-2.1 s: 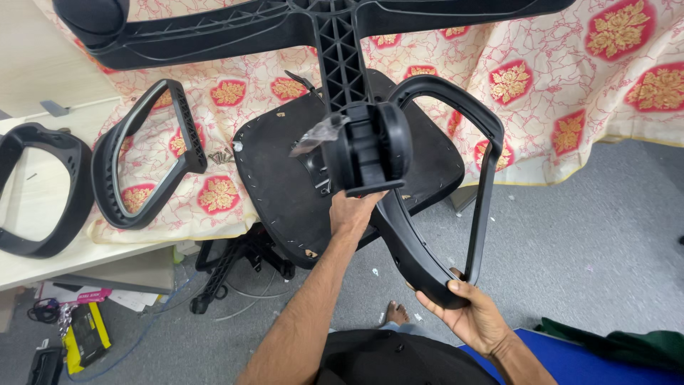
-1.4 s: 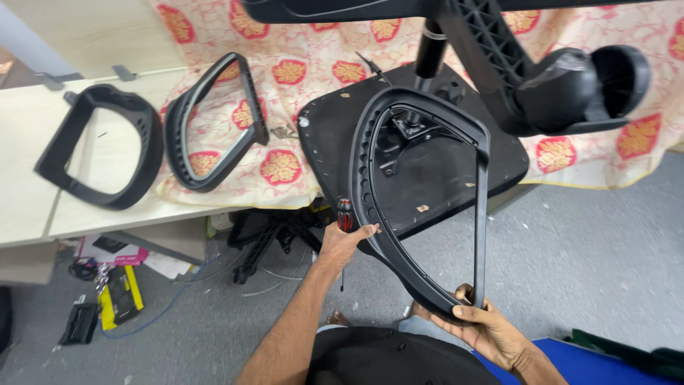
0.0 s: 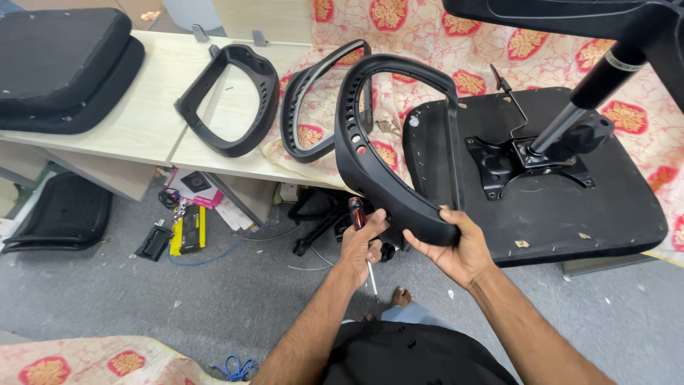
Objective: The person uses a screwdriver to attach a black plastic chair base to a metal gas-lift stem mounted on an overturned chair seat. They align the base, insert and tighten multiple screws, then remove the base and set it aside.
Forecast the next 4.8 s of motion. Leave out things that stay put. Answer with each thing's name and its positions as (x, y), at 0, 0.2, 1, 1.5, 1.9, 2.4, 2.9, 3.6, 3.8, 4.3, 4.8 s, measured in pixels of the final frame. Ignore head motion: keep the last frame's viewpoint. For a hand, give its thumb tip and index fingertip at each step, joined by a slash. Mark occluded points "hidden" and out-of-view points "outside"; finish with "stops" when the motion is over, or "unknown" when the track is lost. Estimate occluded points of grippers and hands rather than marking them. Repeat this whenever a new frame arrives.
black plastic loop armrest: (376, 184) (351, 163) (306, 137) (315, 143) (304, 141) (306, 159) (301, 162) (312, 181) stops
red and black screwdriver: (360, 225) (362, 211) (322, 182) (328, 194) (352, 218) (339, 199) (333, 209) (444, 215) (476, 220) (604, 234) (673, 248)
black office chair with five-leg wheeled base: (532, 155) (532, 155) (532, 155) (532, 155) (532, 155) (532, 155) (532, 155) (532, 155) (532, 155) (559, 163) (561, 170)
left hand: (381, 211)/(382, 220) (383, 197)/(374, 213) (339, 168)/(329, 176) (341, 185)/(341, 188) (363, 208)/(362, 217) (345, 187)/(346, 185) (343, 199)/(343, 204) (428, 211)/(439, 206) (446, 201)/(453, 198) (450, 228)/(417, 238) (472, 245)/(458, 258)
right hand: (443, 212)/(438, 213) (413, 185)/(401, 183) (352, 132)/(342, 147) (372, 145)/(363, 162) (385, 187)/(378, 194) (383, 188)/(377, 195) (377, 199)/(370, 201) (434, 223)/(435, 214) (463, 223)/(463, 223) (585, 224)/(583, 236) (658, 234)/(665, 242)

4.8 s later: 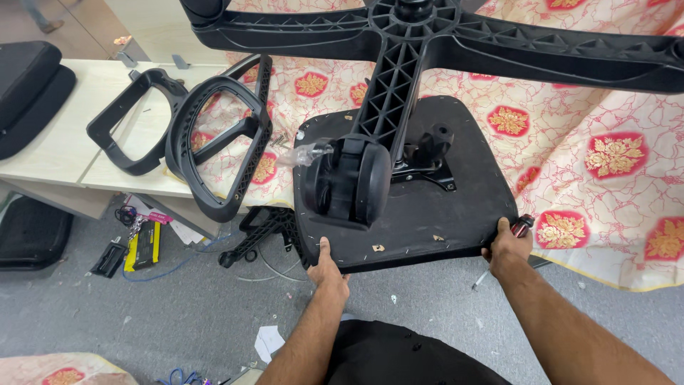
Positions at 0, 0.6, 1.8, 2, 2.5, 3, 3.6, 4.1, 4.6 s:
red and black screwdriver: (516, 232) (498, 243) (552, 152) (562, 126) (514, 112) (492, 87) (485, 88) (476, 89) (478, 78)
black office chair with five-leg wheeled base: (400, 166) (394, 153) (434, 151) (453, 145) (470, 114) stops
left hand: (323, 240)/(322, 252) (302, 209)/(302, 213) (498, 216)/(461, 196) (514, 184)/(483, 173) (517, 124)/(505, 116) (486, 149)/(466, 136) (483, 142)/(471, 137) (480, 124)/(478, 123) (478, 92)/(470, 73)
right hand: (502, 219)/(513, 227) (481, 230)/(486, 250) (551, 151)/(548, 139) (557, 133)/(557, 113) (516, 120)/(513, 93) (488, 95)/(489, 71) (481, 97)/(479, 73) (478, 97)/(475, 71) (478, 84)/(472, 67)

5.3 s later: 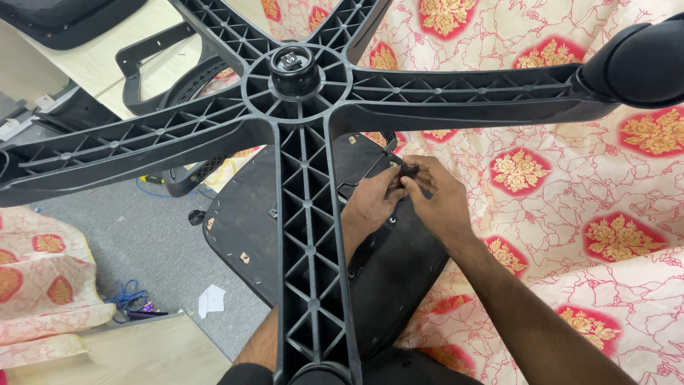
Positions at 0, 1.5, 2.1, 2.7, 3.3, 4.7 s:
red and black screwdriver: (405, 174) (400, 165) (398, 171) (400, 171) (402, 169) (401, 198)
left hand: (408, 191)/(403, 174) (407, 185)/(395, 180) (403, 184)/(394, 182) (406, 188)/(391, 176) (409, 192)/(395, 173) (409, 216)/(399, 200)
right hand: (404, 181)/(407, 158) (400, 170)/(395, 142) (395, 175)/(390, 145) (396, 174)/(396, 152) (399, 175)/(401, 152) (404, 199)/(417, 202)

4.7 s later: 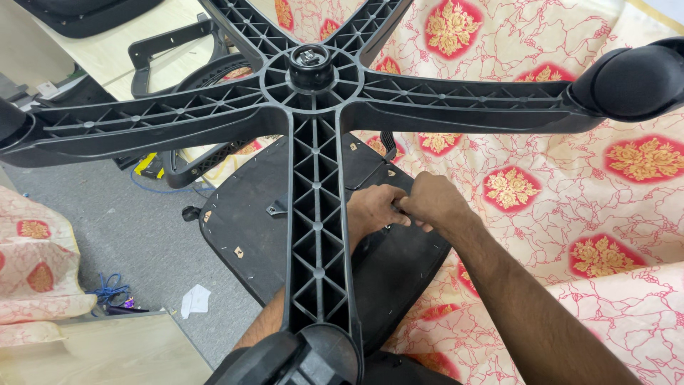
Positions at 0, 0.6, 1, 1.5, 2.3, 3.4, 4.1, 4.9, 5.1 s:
red and black screwdriver: (401, 205) (399, 206) (401, 203) (402, 200) (408, 199) (409, 181) (409, 171) (401, 170) (403, 168)
left hand: (407, 224)/(399, 208) (407, 227)/(401, 210) (407, 224)/(402, 209) (412, 218)/(409, 207) (411, 215)/(407, 202) (415, 208)/(402, 197) (405, 196)/(396, 186) stops
right hand: (404, 206)/(417, 210) (403, 206)/(414, 210) (406, 197)/(423, 211) (407, 190)/(427, 211) (411, 199)/(407, 197) (402, 192)/(412, 182) (404, 168)/(414, 152) (401, 170)/(402, 149) (392, 173)/(403, 154)

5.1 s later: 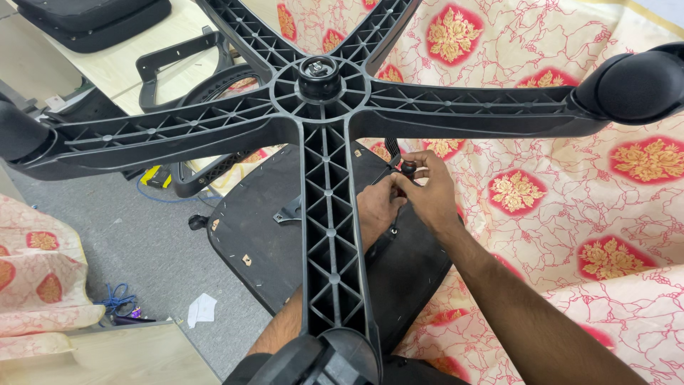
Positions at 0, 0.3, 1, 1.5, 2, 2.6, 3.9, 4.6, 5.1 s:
red and black screwdriver: (406, 173) (408, 176) (405, 182) (405, 176) (411, 182) (406, 192) (404, 197) (410, 198) (412, 193)
black office chair with five-leg wheeled base: (331, 220) (331, 220) (331, 220) (331, 220) (331, 220) (331, 220) (351, 220) (342, 220) (342, 220)
left hand: (404, 200)/(396, 188) (405, 199)/(400, 186) (406, 187)/(401, 170) (407, 186)/(401, 172) (411, 197)/(405, 183) (413, 201)/(402, 192) (412, 221)/(403, 208) (411, 210)/(400, 192) (415, 205)/(404, 188)
right hand: (395, 178)/(405, 159) (404, 177)/(407, 157) (410, 178)/(404, 157) (404, 180)/(408, 162) (402, 181)/(411, 167) (409, 208)/(418, 174) (348, 280)/(347, 208) (405, 207)/(412, 185) (416, 197)/(412, 174)

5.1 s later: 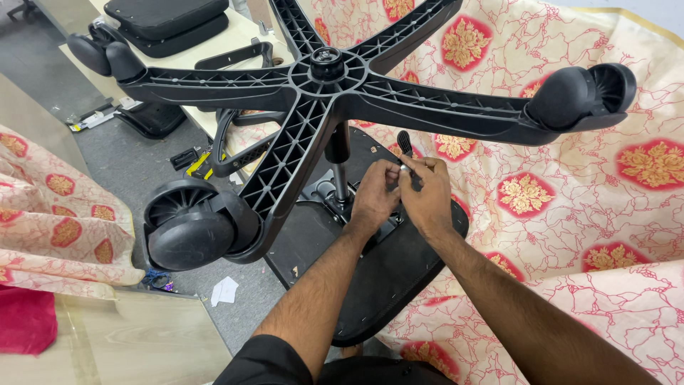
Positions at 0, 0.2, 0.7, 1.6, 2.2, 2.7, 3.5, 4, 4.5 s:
red and black screwdriver: (403, 174) (402, 174) (401, 177) (410, 170) (409, 170) (407, 167) (419, 166) (422, 156) (418, 158)
left hand: (406, 186)/(397, 171) (406, 188)/(398, 168) (406, 186)/(397, 178) (414, 177)/(413, 155) (415, 175)/(413, 160) (408, 177)/(409, 158) (422, 177)/(423, 165) (424, 169)/(424, 162) (422, 168)/(414, 161)
right hand: (405, 176)/(403, 156) (399, 175)/(405, 157) (395, 180)/(399, 163) (408, 174)/(416, 155) (410, 169)/(410, 156) (405, 168)/(406, 151) (416, 167)/(425, 153) (418, 159)/(427, 147) (418, 157)/(422, 146)

